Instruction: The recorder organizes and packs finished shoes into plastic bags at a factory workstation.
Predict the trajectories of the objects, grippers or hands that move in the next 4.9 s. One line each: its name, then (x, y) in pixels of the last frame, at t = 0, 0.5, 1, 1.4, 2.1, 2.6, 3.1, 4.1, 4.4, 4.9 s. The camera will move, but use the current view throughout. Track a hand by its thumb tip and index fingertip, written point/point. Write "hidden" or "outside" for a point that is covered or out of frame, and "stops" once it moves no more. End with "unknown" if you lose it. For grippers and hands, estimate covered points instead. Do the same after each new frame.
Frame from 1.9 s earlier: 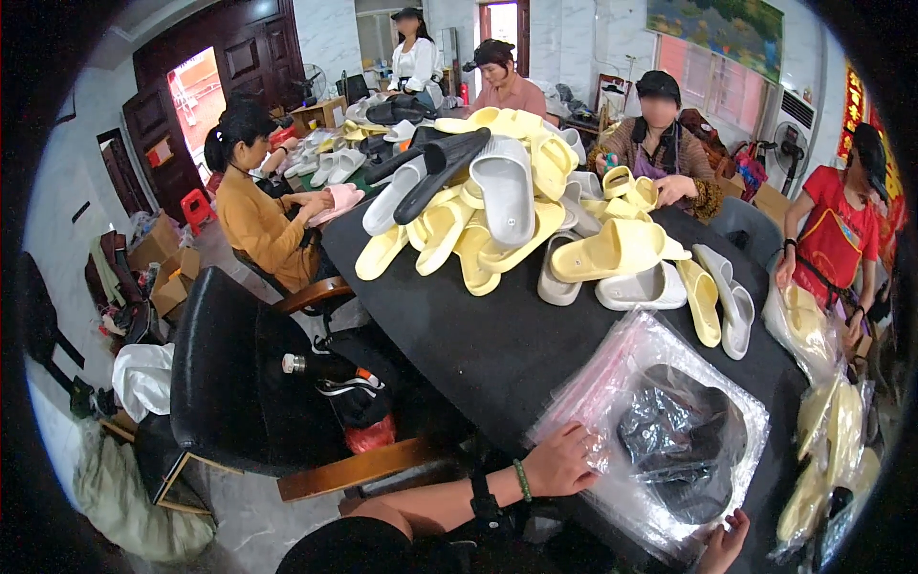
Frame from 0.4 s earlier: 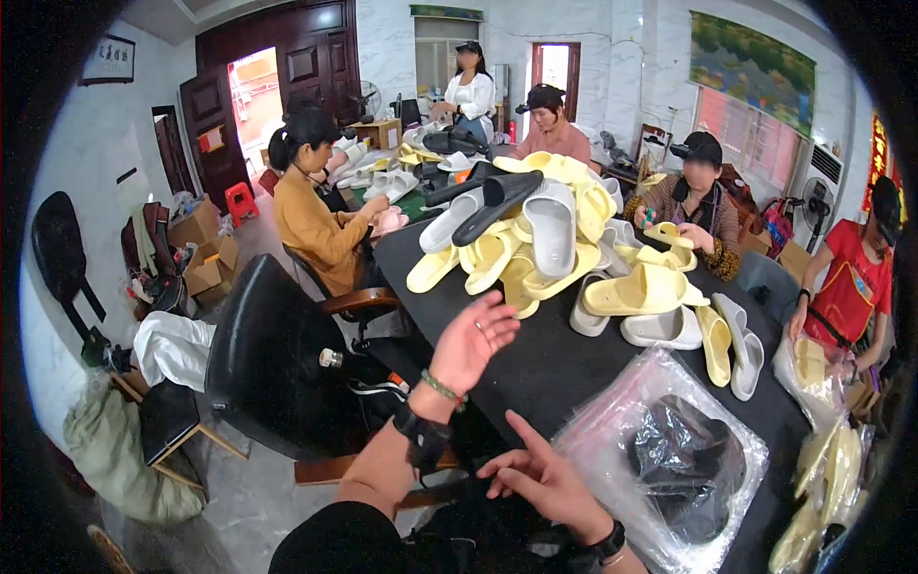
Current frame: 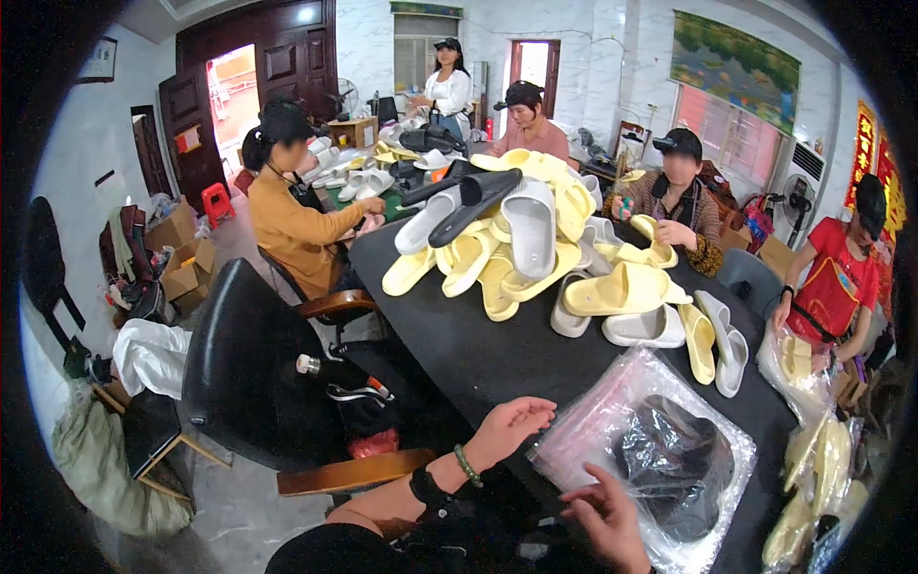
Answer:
left hand: (546, 416)/(554, 407) (560, 328)/(566, 312) (577, 433)/(583, 416) (589, 430)/(598, 429) (613, 437)/(614, 434) (608, 419)/(610, 426) (607, 402)/(608, 359) (540, 281)/(523, 215) (561, 341)/(570, 268) (589, 388)/(611, 315)
right hand: (579, 504)/(586, 468) (680, 519)/(687, 501) (711, 526)/(717, 516) (732, 534)/(740, 520) (719, 545)/(737, 530) (699, 559)/(722, 541) (769, 513)/(793, 492) (713, 511)/(757, 468) (684, 488)/(716, 424) (652, 437)/(664, 364)

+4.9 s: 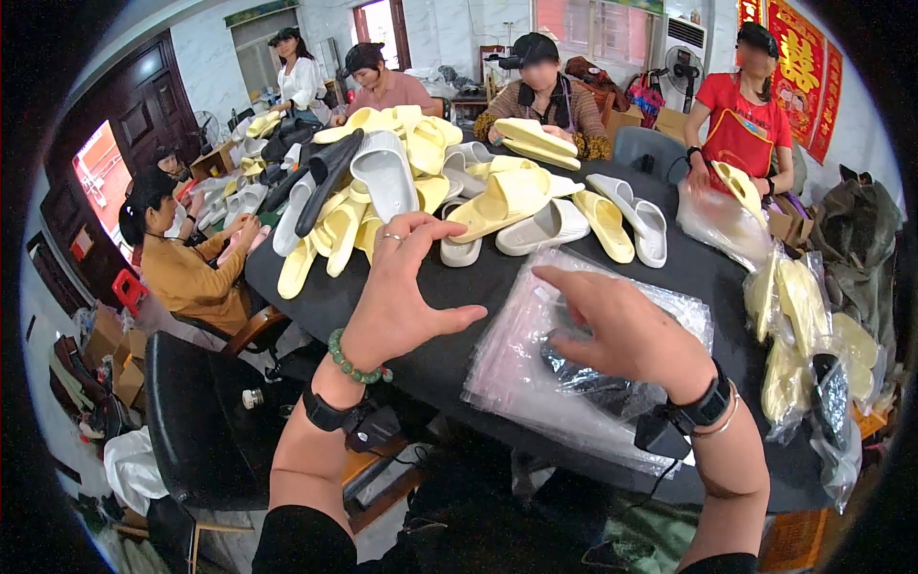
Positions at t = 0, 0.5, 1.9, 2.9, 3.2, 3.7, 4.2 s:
clear plastic bag: (581, 370) (581, 370) (581, 370) (575, 343) (570, 329) (571, 328) (586, 347)
left hand: (473, 312)/(462, 232) (523, 346)/(526, 255) (525, 352)/(518, 248) (503, 319)/(508, 298) (509, 325)/(509, 297) (510, 334)/(508, 302) (522, 342)/(537, 332)
right hand: (564, 339)/(543, 259) (542, 344)/(536, 265) (526, 337)/(505, 265) (616, 356)/(601, 309) (590, 326)/(580, 266) (634, 348)/(619, 310) (673, 373)/(680, 347)

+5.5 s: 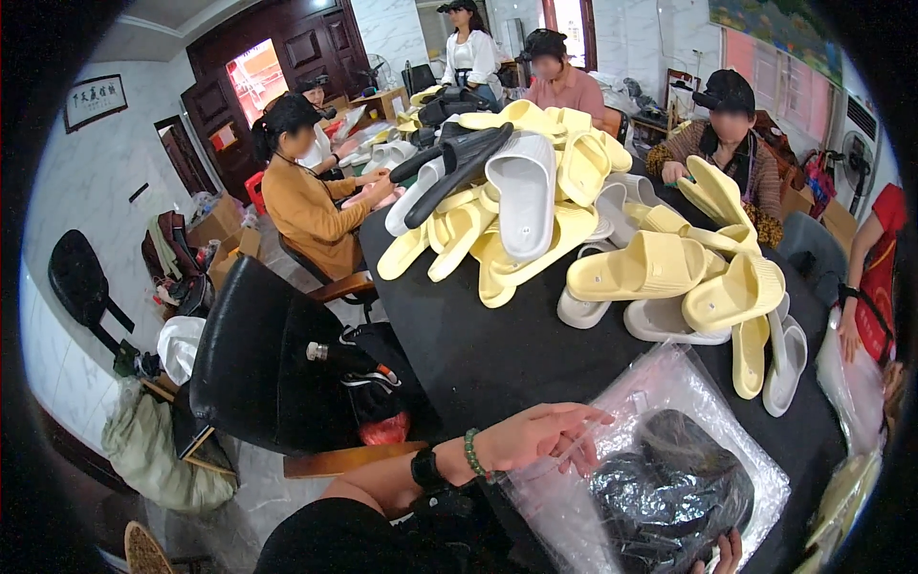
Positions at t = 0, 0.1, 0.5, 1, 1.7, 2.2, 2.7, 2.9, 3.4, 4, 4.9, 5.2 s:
clear plastic bag: (648, 478) (648, 477) (628, 496) (628, 496) (628, 496) (628, 496) (628, 496) (628, 496) (628, 496) (632, 488) (650, 488) (652, 488)
left hand: (579, 412)/(609, 420) (573, 413)/(605, 419) (551, 448)/(584, 346) (584, 438)/(637, 295) (599, 397)/(628, 273) (469, 354)/(493, 284) (365, 171)/(353, 158) (375, 185)/(358, 166) (493, 411)/(502, 364) (536, 467)/(555, 440) (556, 480)/(579, 461) (569, 454)/(595, 440)
right hand: (702, 561)/(725, 535) (702, 562)/(725, 536) (707, 568)/(753, 532) (595, 415)/(615, 311) (609, 384)/(622, 288) (515, 471)/(506, 385) (567, 524)/(572, 422) (580, 553)/(589, 453) outside/(631, 527) outside/(723, 558) outside/(750, 573) outside/(745, 573)

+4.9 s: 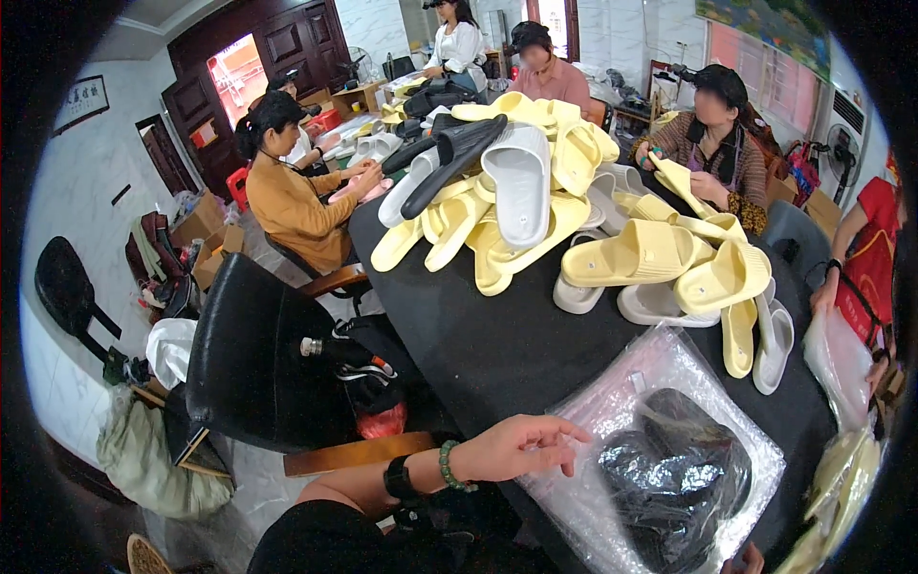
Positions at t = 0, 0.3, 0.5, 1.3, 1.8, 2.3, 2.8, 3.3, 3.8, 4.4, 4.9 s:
clear plastic bag: (653, 464) (654, 463) (651, 460) (655, 461) (655, 466) (651, 466) (657, 466) (654, 468) (681, 474) (673, 483) (661, 472)
left hand: (567, 459)/(586, 439) (577, 433)/(599, 419) (577, 421)/(599, 408) (581, 405)/(594, 385) (591, 396)/(614, 401) (596, 412)/(616, 404) (611, 412)/(628, 401) (623, 396)/(636, 390) (613, 384)/(627, 366) (622, 353)/(633, 369) (635, 350)/(650, 352)
right hand: (728, 563)/(753, 543) (725, 563)/(748, 544) (735, 558)/(743, 547) (723, 566)/(746, 553) outside/(732, 554) outside/(729, 559) outside/(719, 564) outside/(718, 563) outside/(716, 565) (744, 515)/(761, 503) (756, 465)/(767, 458)

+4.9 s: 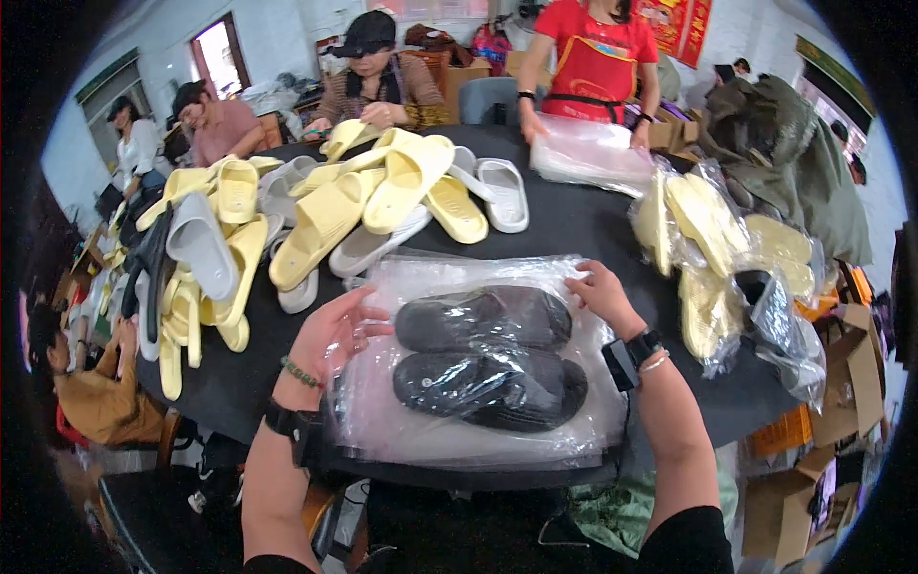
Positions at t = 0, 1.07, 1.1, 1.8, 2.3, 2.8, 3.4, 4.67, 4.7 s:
pair of black slippers: (489, 357) (489, 357) (489, 357) (502, 353) (501, 353) (429, 363) (243, 335) (399, 357) (397, 357)
left hand: (358, 296)/(379, 286) (386, 338)/(405, 324) (393, 346)/(408, 326) (486, 381)/(509, 326) (519, 360)/(519, 340) (424, 364)/(423, 347) (226, 344)/(214, 334) (426, 349)/(409, 343) (425, 349)/(408, 342)
right hand: (570, 283)/(579, 271) (616, 349)/(600, 281) (618, 358)/(600, 284) (616, 396)/(596, 302) (610, 391)/(595, 304) (601, 401)/(581, 307) (577, 403)/(575, 318) (551, 432)/(553, 374) (555, 429)/(554, 370)

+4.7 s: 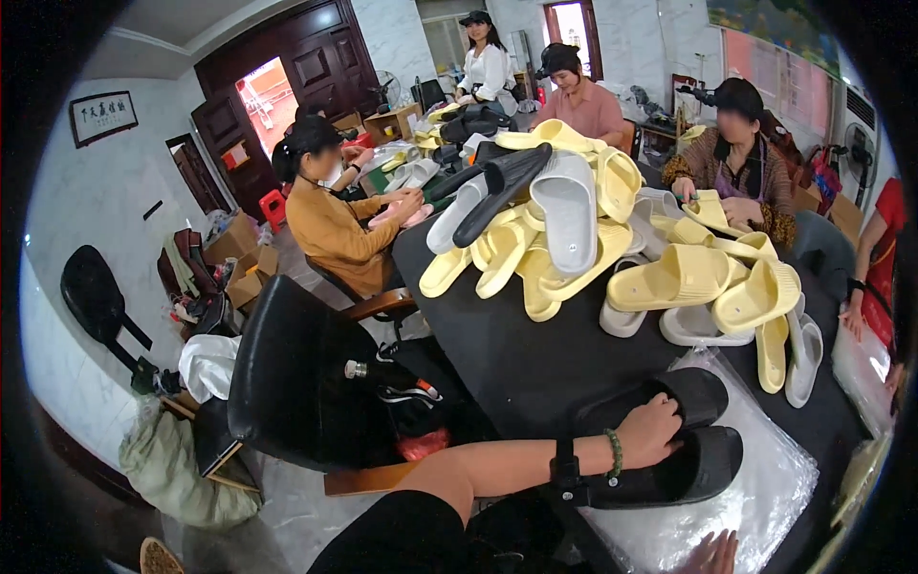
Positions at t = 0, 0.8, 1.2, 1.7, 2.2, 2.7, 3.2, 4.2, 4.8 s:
pair of black slippers: (657, 438) (662, 439) (660, 436) (663, 455) (665, 456) (637, 379) (552, 122) (542, 170) (621, 166)
left hand: (673, 446)/(666, 430) (673, 449)/(667, 429) (670, 450)/(666, 437) (672, 468)/(672, 454) (670, 469)/(665, 453) (634, 380)/(628, 368) (562, 108)/(538, 103) (556, 143)/(537, 133) (596, 428)/(615, 394)
right hand: outside/(725, 536) (722, 558)/(770, 522) (726, 532)/(767, 493) (719, 535)/(774, 499) (680, 569)/(738, 534) (672, 566)/(729, 536) (669, 569)/(726, 539) (673, 571)/(729, 539) (662, 560)/(715, 534)

